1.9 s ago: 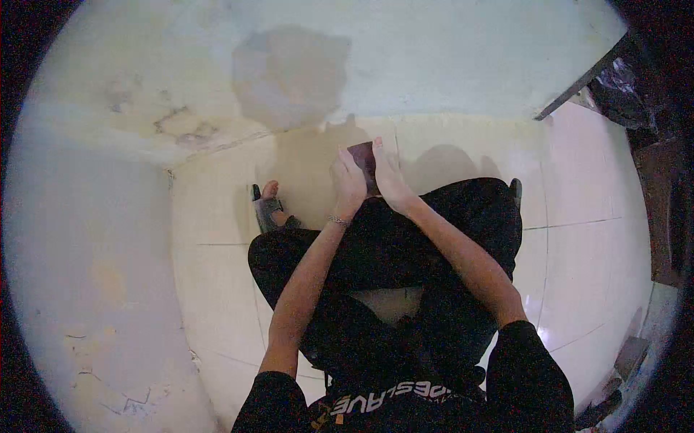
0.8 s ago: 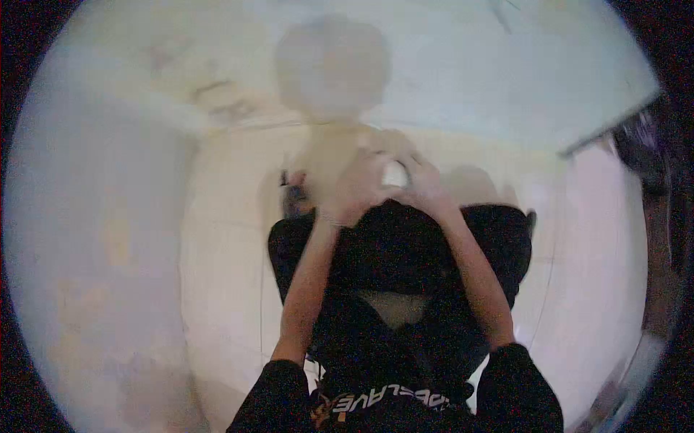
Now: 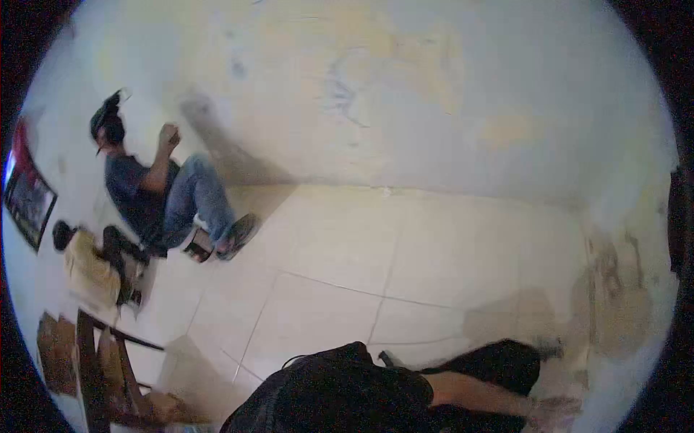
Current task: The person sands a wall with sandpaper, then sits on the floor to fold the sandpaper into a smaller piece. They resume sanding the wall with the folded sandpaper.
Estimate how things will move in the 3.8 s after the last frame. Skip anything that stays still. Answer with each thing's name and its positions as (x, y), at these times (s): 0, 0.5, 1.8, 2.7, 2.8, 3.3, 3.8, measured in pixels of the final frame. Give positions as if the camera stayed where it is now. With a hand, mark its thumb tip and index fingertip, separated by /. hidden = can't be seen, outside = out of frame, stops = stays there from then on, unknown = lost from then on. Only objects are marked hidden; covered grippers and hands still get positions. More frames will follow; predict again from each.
left hand: (556, 405)/(568, 393) (551, 405)/(570, 385) outside/(568, 427) outside/(567, 428) outside/(569, 426) outside/(566, 426) outside
right hand: (545, 411)/(574, 399) (595, 398)/(624, 386) unknown

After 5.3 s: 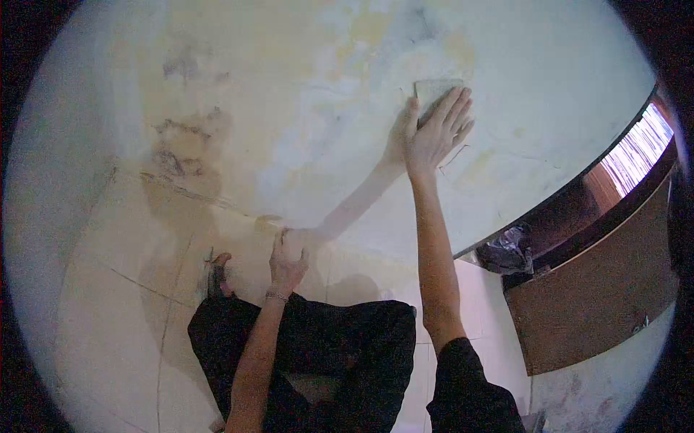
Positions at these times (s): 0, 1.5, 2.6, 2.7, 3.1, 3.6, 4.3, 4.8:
sandpaper sheet: (438, 104) (401, 146) (323, 249) (323, 249) (321, 252) (320, 250) (321, 251) (356, 252)
left hand: (304, 249)/(291, 230) (304, 249)/(292, 228) (309, 242)/(302, 238) (312, 245)/(306, 244) (311, 251)/(307, 249) (308, 246)/(305, 248) (315, 250)/(309, 251) (347, 248)/(337, 246)
right hand: (413, 100)/(459, 89) (412, 125)/(425, 125) (347, 245)/(348, 249) (344, 246)/(345, 248) (342, 248)/(340, 253) (332, 255)/(331, 256) (335, 245)/(324, 255) (368, 258)/(360, 244)

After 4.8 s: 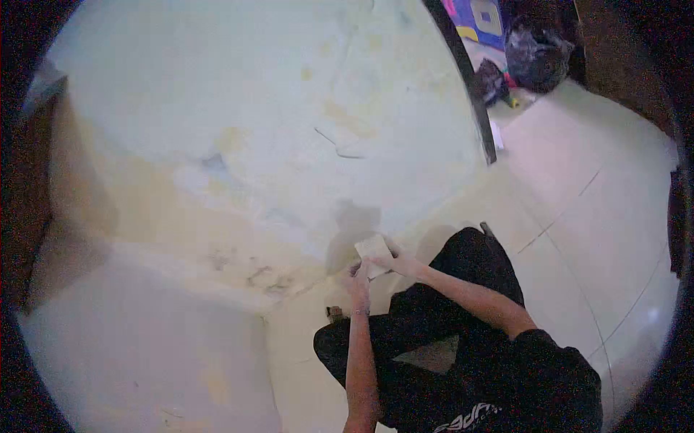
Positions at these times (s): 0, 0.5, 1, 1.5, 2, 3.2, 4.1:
sandpaper sheet: (374, 255) (373, 252) (399, 260) (397, 257) (380, 268) (420, 145) (427, 151)
left hand: (365, 259)/(363, 262) (365, 255)/(363, 257) (387, 262)/(386, 263) (387, 266)/(389, 267) (380, 271)/(382, 272) (370, 259)/(377, 259) (371, 259)/(377, 261)
right hand: (374, 258)/(377, 245) (380, 247)/(377, 239) (401, 268)/(403, 262) (407, 258)/(409, 256) (386, 286)/(377, 251) (416, 158)/(413, 129) (419, 163)/(426, 137)

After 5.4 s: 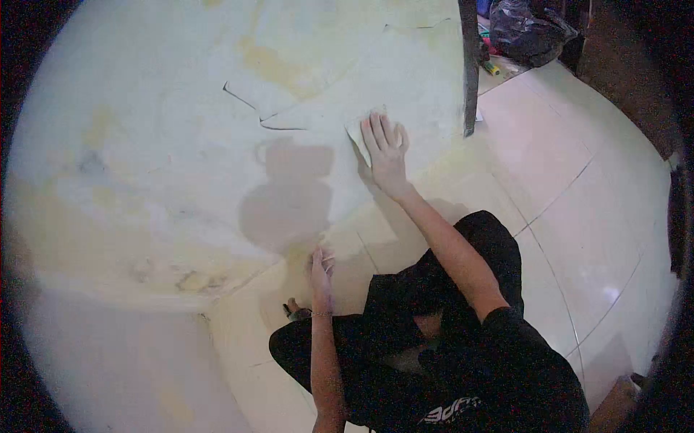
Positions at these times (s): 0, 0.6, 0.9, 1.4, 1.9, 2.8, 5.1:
sandpaper sheet: (370, 134) (365, 112) (364, 131) (364, 117) (364, 109) (357, 146) hidden
right hand: (359, 152)/(363, 116) (367, 135)/(362, 99) (363, 155)/(358, 118) (360, 143)/(362, 101) (357, 144)/(361, 100) (354, 161)/(353, 124) unknown

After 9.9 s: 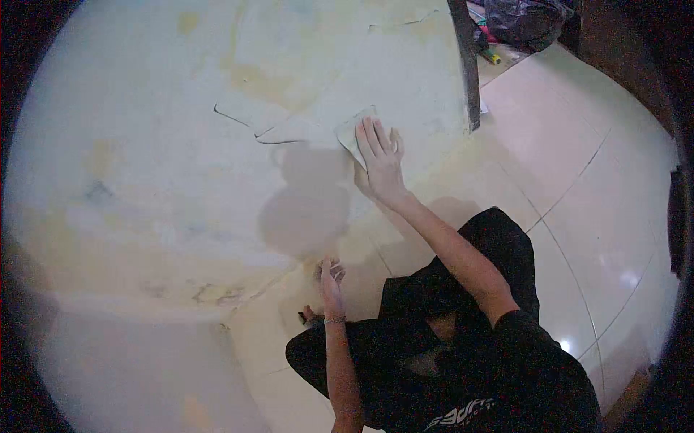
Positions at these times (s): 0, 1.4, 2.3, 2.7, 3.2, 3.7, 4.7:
sandpaper sheet: (361, 135) (363, 149) (352, 161) (347, 166) (352, 161) (359, 153) (354, 135)
right hand: (360, 157)/(361, 121) (357, 170)/(360, 136) (348, 178)/(342, 145) (344, 181)/(339, 148) (351, 177)/(345, 146) (352, 172)/(348, 141) (349, 158)/(346, 122)

